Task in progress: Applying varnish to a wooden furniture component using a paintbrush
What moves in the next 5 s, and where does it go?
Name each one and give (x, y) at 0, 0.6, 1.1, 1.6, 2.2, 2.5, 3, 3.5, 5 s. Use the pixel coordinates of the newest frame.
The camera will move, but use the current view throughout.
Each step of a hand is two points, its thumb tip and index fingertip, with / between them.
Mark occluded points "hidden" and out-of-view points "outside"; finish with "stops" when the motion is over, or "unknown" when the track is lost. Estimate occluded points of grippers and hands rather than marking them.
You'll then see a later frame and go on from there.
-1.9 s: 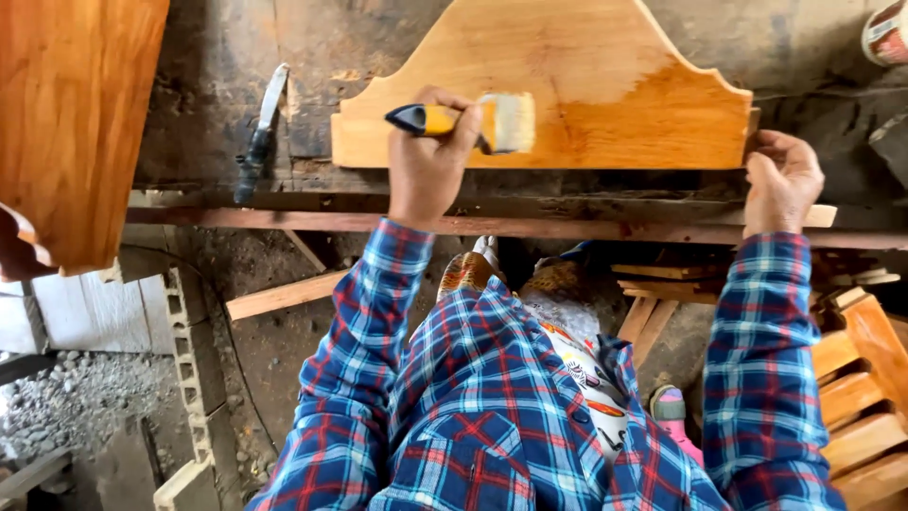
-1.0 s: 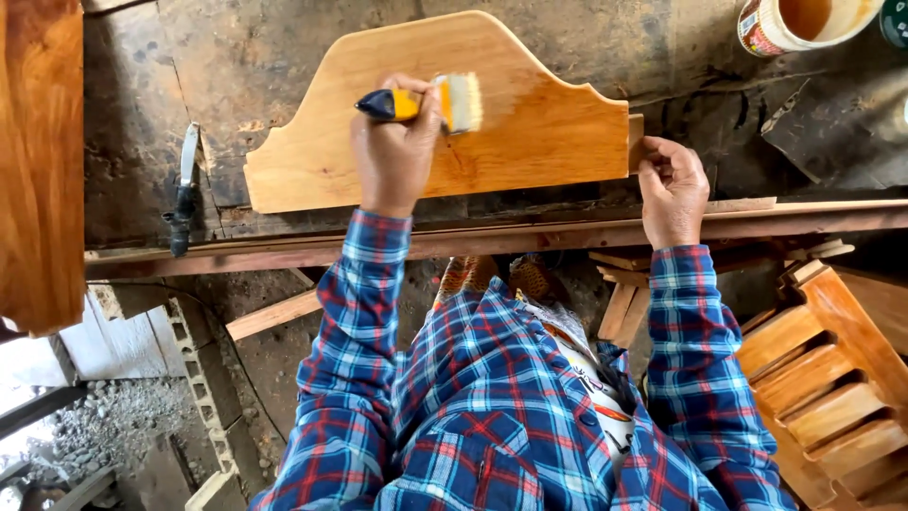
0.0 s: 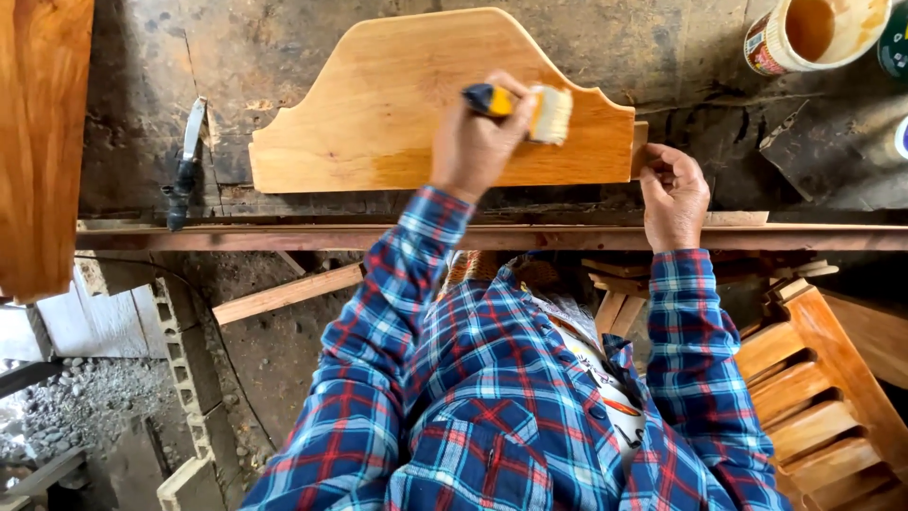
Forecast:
paintbrush with yellow and black handle: (519, 108) (522, 123) (365, 108) (368, 135) (345, 182) (235, 188) (272, 193) (328, 188) (350, 134)
left hand: (533, 99)/(526, 106) (536, 119)/(531, 129) (370, 99)/(369, 103) (371, 126)/(371, 128) (349, 177)/(349, 177) (236, 177)/(235, 185) (276, 184)/(275, 191) (335, 183)/(335, 194) (352, 126)/(346, 125)
right hand: (647, 166)/(648, 150) (649, 166)/(650, 149) (651, 162)/(654, 144) (650, 163)/(654, 145) (656, 160)/(657, 144) (660, 157)/(660, 142) (654, 157)/(663, 140) (655, 159)/(667, 146) (653, 164)/(653, 147)

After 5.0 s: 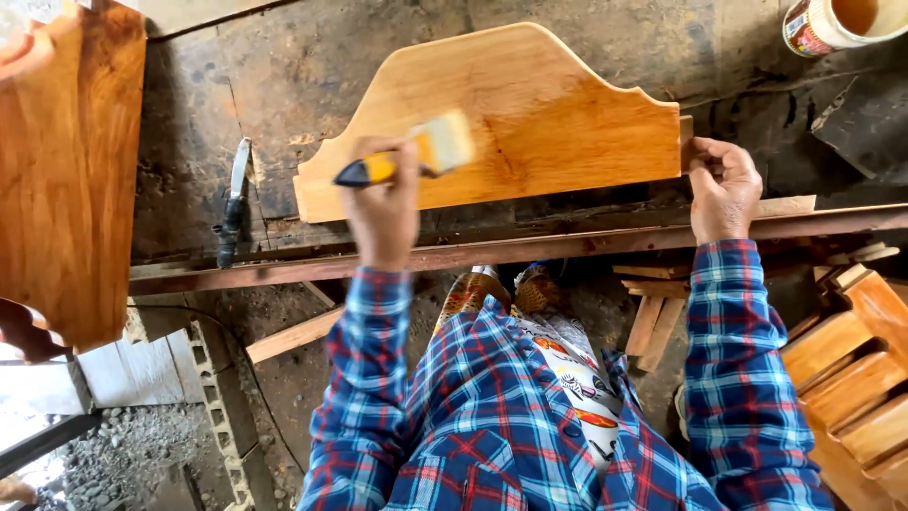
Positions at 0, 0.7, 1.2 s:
paintbrush with yellow and black handle: (409, 156) (499, 139) (632, 155)
left hand: (410, 148)/(404, 148) (505, 133)/(501, 129) (646, 151)/(640, 144)

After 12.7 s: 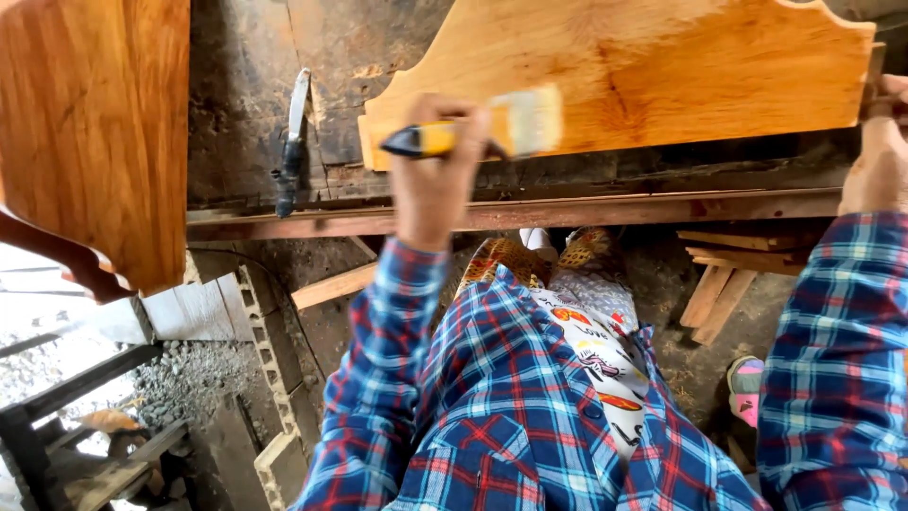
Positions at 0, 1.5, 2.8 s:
paintbrush with yellow and black handle: (477, 132) (443, 114) (376, 141)
left hand: (479, 118)/(473, 118) (442, 99)/(436, 111) (373, 125)/(370, 133)

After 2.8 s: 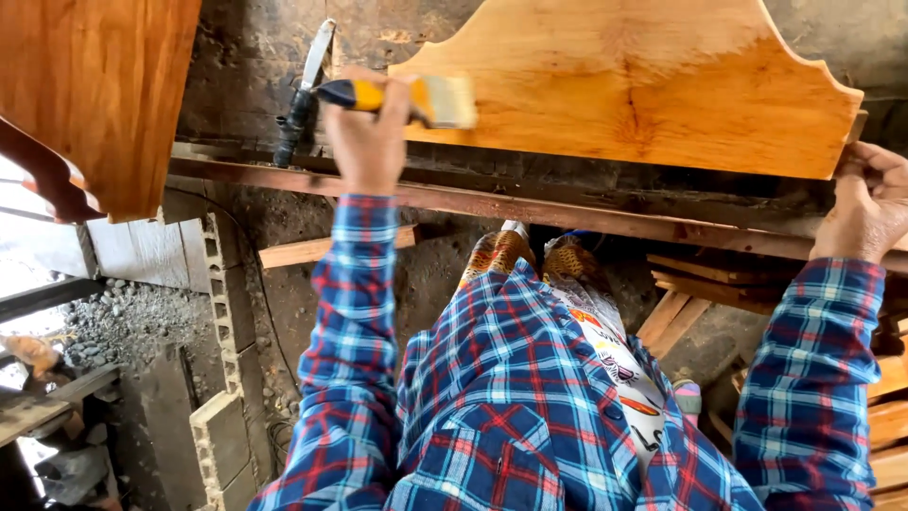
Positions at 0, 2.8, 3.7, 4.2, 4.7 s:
paintbrush with yellow and black handle: (400, 98) (490, 81) (668, 77) (336, 59) (671, 64)
left hand: (400, 81)/(396, 89) (501, 74)/(497, 84) (679, 76)/(674, 74) (338, 33)/(339, 53) (685, 56)/(690, 44)
right hand: (851, 156)/(861, 149) (859, 160)/(879, 151) (855, 151)/(871, 131) stops

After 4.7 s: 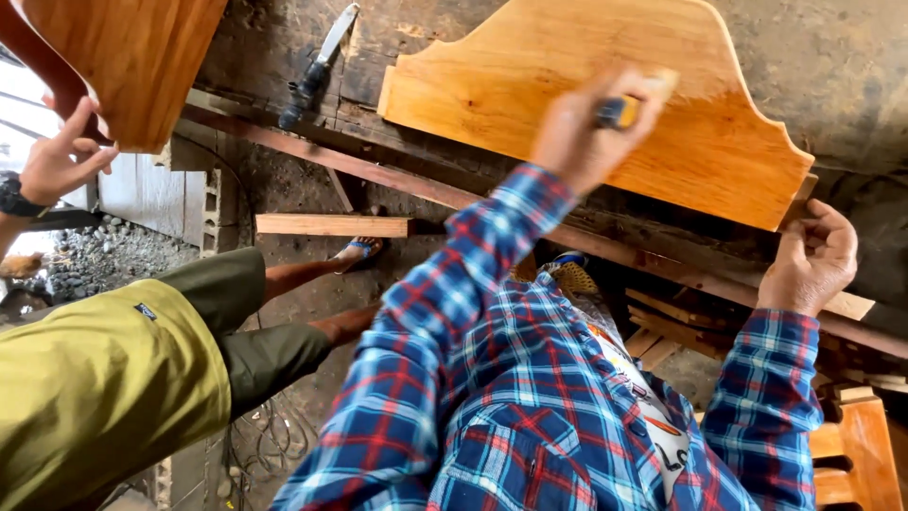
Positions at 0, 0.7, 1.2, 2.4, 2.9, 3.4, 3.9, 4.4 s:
paintbrush with yellow and black handle: (633, 104) (377, 48) (744, 130) (696, 123) (411, 57) (804, 97) (507, 25) (758, 113)
left hand: (645, 98)/(652, 89) (381, 30)/(380, 46) (756, 131)/(759, 118) (707, 115)/(697, 123) (406, 37)/(401, 58) (833, 94)/(801, 103) (515, 12)/(506, 15) (769, 110)/(775, 94)
right hand: (803, 219)/(815, 205) (799, 219)/(808, 206) (797, 215)/(808, 205) (796, 220)/(806, 206) (793, 221)/(801, 204) (797, 218)/(804, 207) (790, 222)/(799, 206) (782, 224)/(797, 210)

